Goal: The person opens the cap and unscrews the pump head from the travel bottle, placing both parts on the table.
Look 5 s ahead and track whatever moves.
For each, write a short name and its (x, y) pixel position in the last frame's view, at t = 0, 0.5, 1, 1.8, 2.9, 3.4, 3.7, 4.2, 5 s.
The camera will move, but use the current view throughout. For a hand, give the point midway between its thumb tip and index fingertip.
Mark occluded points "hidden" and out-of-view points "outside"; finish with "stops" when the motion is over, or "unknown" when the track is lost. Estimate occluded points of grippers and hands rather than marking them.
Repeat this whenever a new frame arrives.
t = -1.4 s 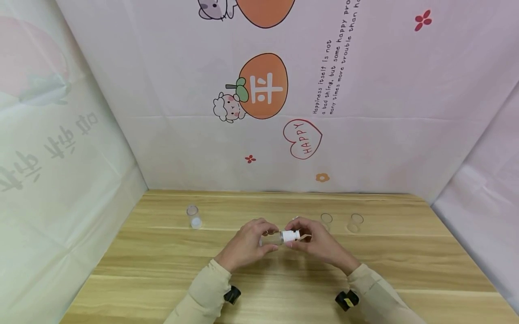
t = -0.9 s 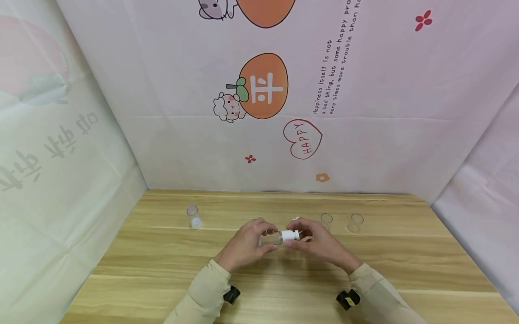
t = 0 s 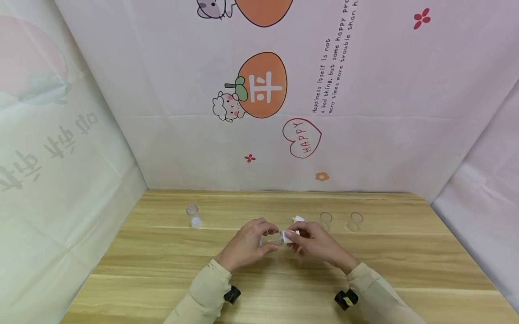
clear travel bottle: (271, 238) (271, 239) (271, 239) (263, 237) (251, 236) (249, 239) (248, 238) (245, 237) (238, 230)
white pump head: (289, 237) (291, 235) (291, 236) (294, 234) (274, 223) (272, 222) stops
left hand: (283, 240) (283, 240) (282, 240) (273, 238) (262, 235) (260, 238) (259, 239) (256, 236) (251, 229)
right hand: (290, 236) (289, 237) (290, 239) (294, 236) (275, 223) (273, 223) stops

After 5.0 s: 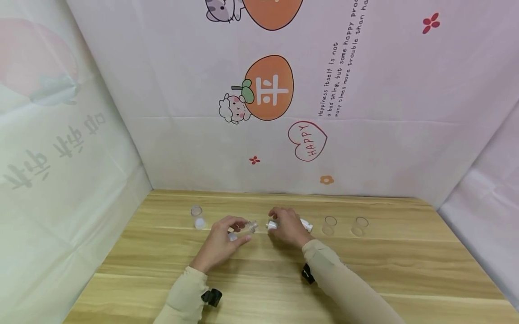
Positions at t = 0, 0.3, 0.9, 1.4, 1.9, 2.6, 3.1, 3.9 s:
clear travel bottle: (242, 232) (242, 230) (240, 222) stops
left hand: (255, 231) (254, 228) (251, 220) (246, 215) stops
right hand: (273, 224) (274, 224) (282, 227) (292, 232) (295, 239) (299, 241) stops

